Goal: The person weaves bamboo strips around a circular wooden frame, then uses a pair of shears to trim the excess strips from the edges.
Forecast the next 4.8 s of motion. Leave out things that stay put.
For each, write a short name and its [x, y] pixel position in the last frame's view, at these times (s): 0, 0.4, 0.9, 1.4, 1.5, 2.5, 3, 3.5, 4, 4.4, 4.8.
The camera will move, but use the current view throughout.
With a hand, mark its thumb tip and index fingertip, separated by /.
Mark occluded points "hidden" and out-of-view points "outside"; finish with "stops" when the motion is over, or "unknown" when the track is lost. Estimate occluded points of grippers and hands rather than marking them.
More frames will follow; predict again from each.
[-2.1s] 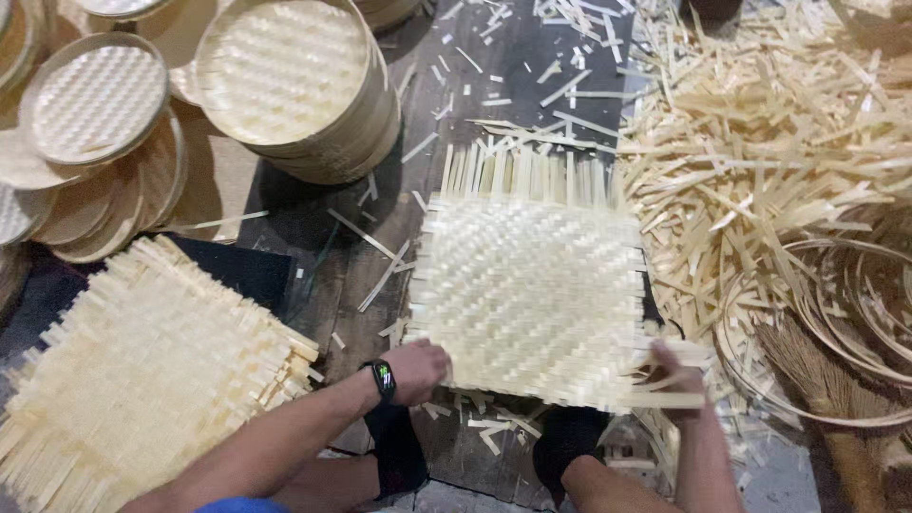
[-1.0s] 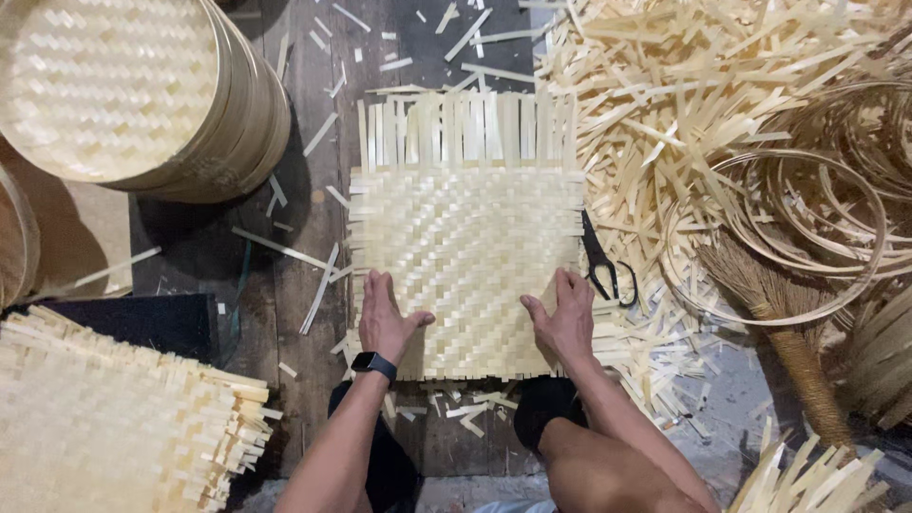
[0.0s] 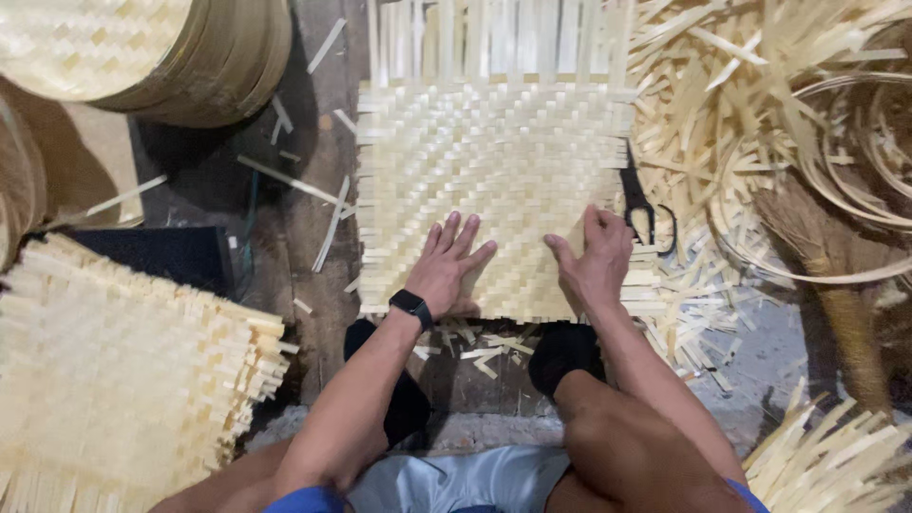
woven bamboo mat: [493, 192] [513, 194] [521, 194] [532, 223] stops
thin bamboo hoop: [824, 178] [824, 178] [884, 210] outside outside [643, 135] [571, 250] [581, 327] [549, 193] [546, 263] [504, 184]
left hand: [473, 313]/[496, 245] [490, 314]/[515, 249] [494, 314]/[515, 246] [545, 237]/[520, 177] [539, 125]/[534, 82] [593, 273]/[572, 239] [370, 132]/[381, 170] [434, 156]/[418, 202] [371, 187]/[409, 203] [377, 186]/[387, 220] [371, 194]/[384, 175]
right hand: [546, 240]/[589, 209] [743, 247]/[764, 238] [779, 278]/[778, 266] outside outside [885, 83]/[772, 103] [828, 118]/[809, 195] [776, 158]/[793, 220] [774, 166]/[725, 204] [725, 169]/[718, 218] [651, 182]/[652, 169]

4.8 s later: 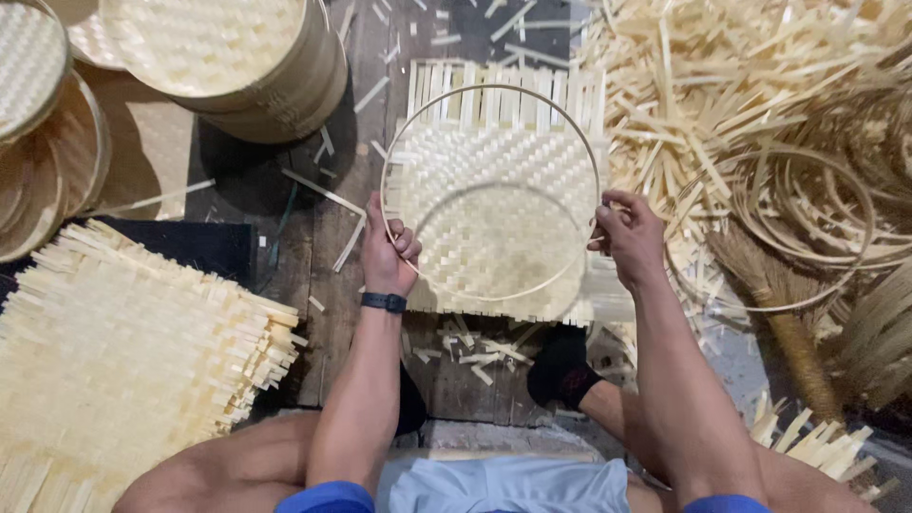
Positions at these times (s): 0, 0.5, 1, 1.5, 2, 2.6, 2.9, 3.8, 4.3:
woven bamboo mat: [494, 211] [494, 211] [494, 211] [494, 211] [494, 211] [479, 166] [476, 162] [499, 223] [497, 236]
thin bamboo hoop: [490, 192] [479, 227] [475, 235] [479, 241] [478, 244] [489, 240] [486, 254] [492, 274] [493, 274]
left hand: [371, 210]/[383, 195] [399, 236]/[392, 229] [393, 241]/[389, 229] [398, 245]/[394, 237] [398, 247]/[395, 239] [472, 160]/[472, 159] [474, 164]/[473, 162] [485, 178]/[467, 193] [486, 176]/[467, 192]
right hand: [602, 209]/[602, 200] [559, 222]/[566, 216] [555, 229]/[560, 225] [559, 231]/[563, 228] [559, 237]/[562, 233] [447, 311]/[446, 272] [481, 208]/[484, 185] [534, 193]/[532, 198] [534, 189]/[538, 199]

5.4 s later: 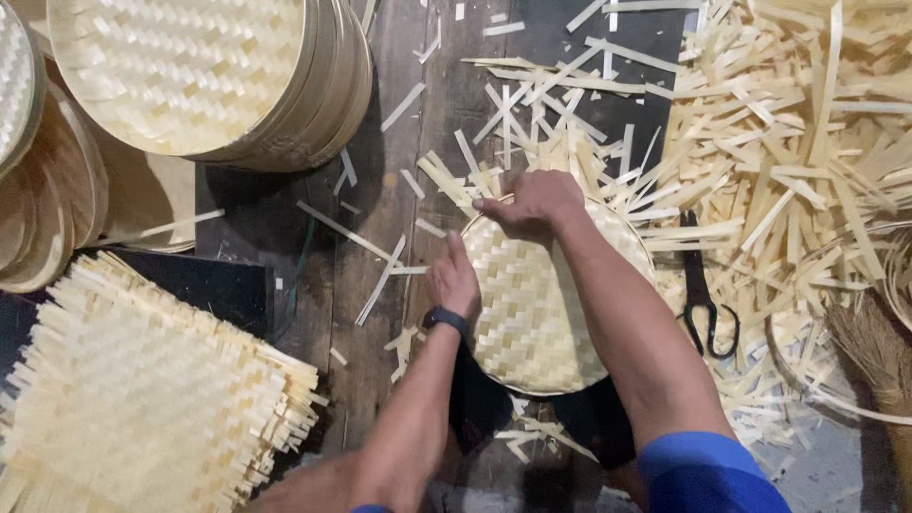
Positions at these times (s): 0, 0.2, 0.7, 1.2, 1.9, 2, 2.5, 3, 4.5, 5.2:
woven bamboo mat: [542, 296] [542, 295] [548, 284] [579, 267] [593, 256] [599, 275] [555, 307] [548, 304] [555, 288] [565, 283]
thin bamboo hoop: [556, 292] [556, 292] [559, 283] [578, 270] [593, 256] [594, 293] hidden hidden hidden hidden
round wooden mold with two cleats: hidden hidden hidden hidden hidden hidden [556, 295] [549, 294] [556, 279] [564, 274]
left hand: [449, 229]/[455, 243] [453, 225]/[464, 259] [455, 214]/[462, 235] [471, 251]/[460, 243] [418, 252]/[446, 239] [399, 245]/[426, 245] [476, 266]/[444, 242] [549, 325]/[484, 270] [538, 296]/[493, 265] [510, 333]/[443, 292]
right hand: [474, 204]/[514, 203] [473, 205]/[518, 209] [518, 218]/[538, 202] [834, 449]/[839, 430] [742, 326]/[716, 312] [770, 330]/[742, 302] [699, 322]/[683, 316] [708, 226]/[706, 219] [672, 404]/[684, 405] [712, 390]/[700, 377]

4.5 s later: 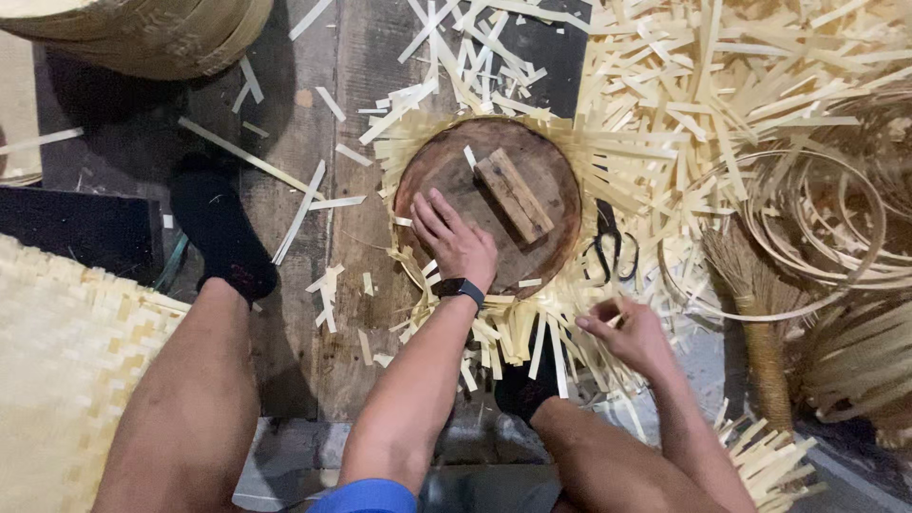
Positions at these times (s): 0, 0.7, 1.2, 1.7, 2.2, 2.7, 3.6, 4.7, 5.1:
woven bamboo mat: [489, 214] [498, 207] [498, 207] [498, 207] [487, 202] [474, 206] [511, 220] [486, 210] [485, 215]
round wooden mold with two cleats: [489, 207] [496, 201] [496, 201] [496, 201] [486, 196] [474, 198] [515, 214] [487, 208] [485, 212]
black shears: [607, 232] [607, 232] [607, 232] [607, 232] [607, 232] [607, 232] [607, 232] [611, 232] [627, 252]
bunch of long bamboo strips: hidden [726, 274] [613, 214] [605, 215] [698, 304] [485, 264] [793, 444] hidden hidden
left hand: [473, 225]/[427, 191] [447, 265]/[376, 226] [396, 289]/[389, 288] [426, 250]/[419, 242] [469, 237]/[439, 190] [454, 235]/[428, 192] [672, 374]/[660, 331] [469, 236]/[414, 187] [515, 253]/[493, 185]
right hand: [596, 316]/[606, 317] [631, 288]/[619, 282] [585, 277]/[574, 284] [569, 318]/[567, 307] [668, 299]/[662, 318] [551, 312]/[551, 306] [740, 485]/[717, 479] [589, 271]/[599, 266] [604, 279]/[627, 274]

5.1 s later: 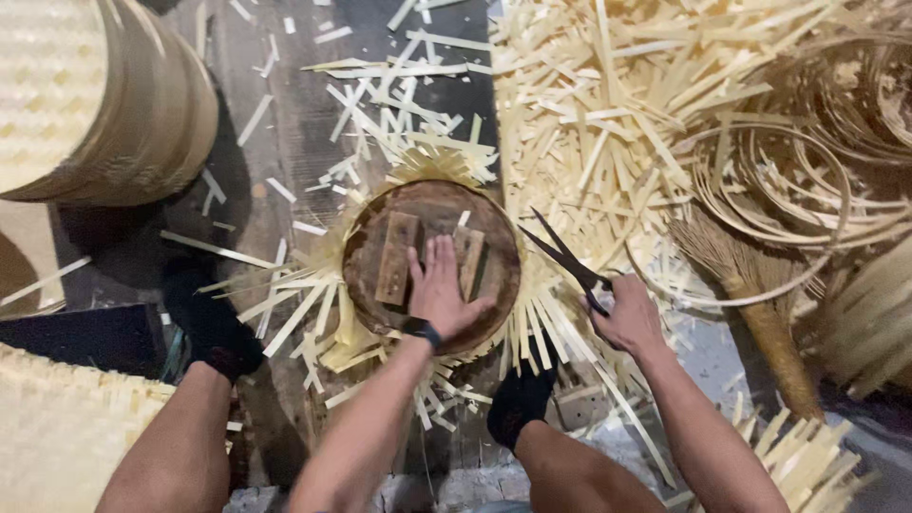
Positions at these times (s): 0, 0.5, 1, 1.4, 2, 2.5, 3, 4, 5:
woven bamboo mat: [432, 271] [432, 280] [446, 284] [445, 285] [444, 283] [438, 283] stops
round wooden mold with two cleats: [432, 268] [433, 277] [447, 284] [446, 287] [445, 286] [440, 287] stops
black shears: [581, 274] [544, 255] [552, 258] [556, 255] [539, 245] [528, 243] [523, 241] [506, 234] [505, 230]
left hand: [479, 296]/[441, 239] [445, 318]/[457, 263] [441, 327]/[476, 282] [438, 321]/[475, 298] [491, 267]/[420, 264] [496, 270]/[410, 258] [506, 291]/[421, 258] [482, 332]/[439, 258] [445, 325]/[456, 287]
right hand: [581, 301]/[608, 291] [561, 274]/[579, 275] [558, 274]/[589, 278] [572, 288]/[597, 274] [553, 271]/[584, 258] [549, 269]/[576, 265] [539, 261]/[564, 250] [531, 254]/[552, 241] [530, 250]/[550, 240]

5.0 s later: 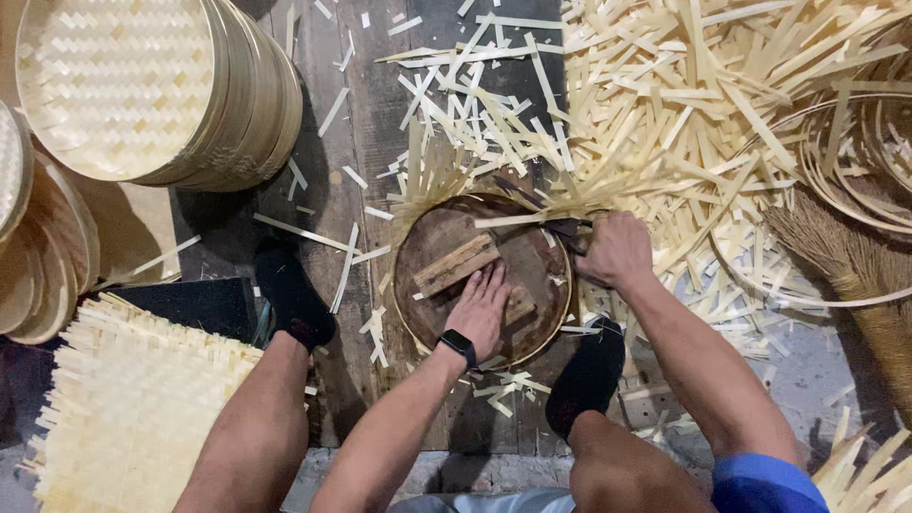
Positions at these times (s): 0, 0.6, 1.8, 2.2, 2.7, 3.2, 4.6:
thin bamboo hoop: [482, 282] [478, 283] [478, 292] [478, 294] [477, 300] [474, 295] [498, 305]
round wooden mold with two cleats: [482, 282] [478, 283] [478, 292] [478, 294] [477, 300] [474, 295] [498, 305]
black shears: [561, 224] [579, 229] [583, 247] [588, 248] [576, 247] [634, 249] [636, 273]
left hand: [492, 318]/[505, 281] [471, 328]/[497, 302] [532, 302]/[455, 252] [528, 326]/[466, 255] [518, 346]/[480, 262] [520, 294]/[487, 242] [548, 218]/[529, 218]
right hand: [587, 246]/[609, 237] [611, 256]/[626, 249] [604, 262]/[625, 245] [616, 266]/[632, 265] [596, 273]/[621, 272] [624, 280]/[664, 281] [621, 316]/[662, 276]

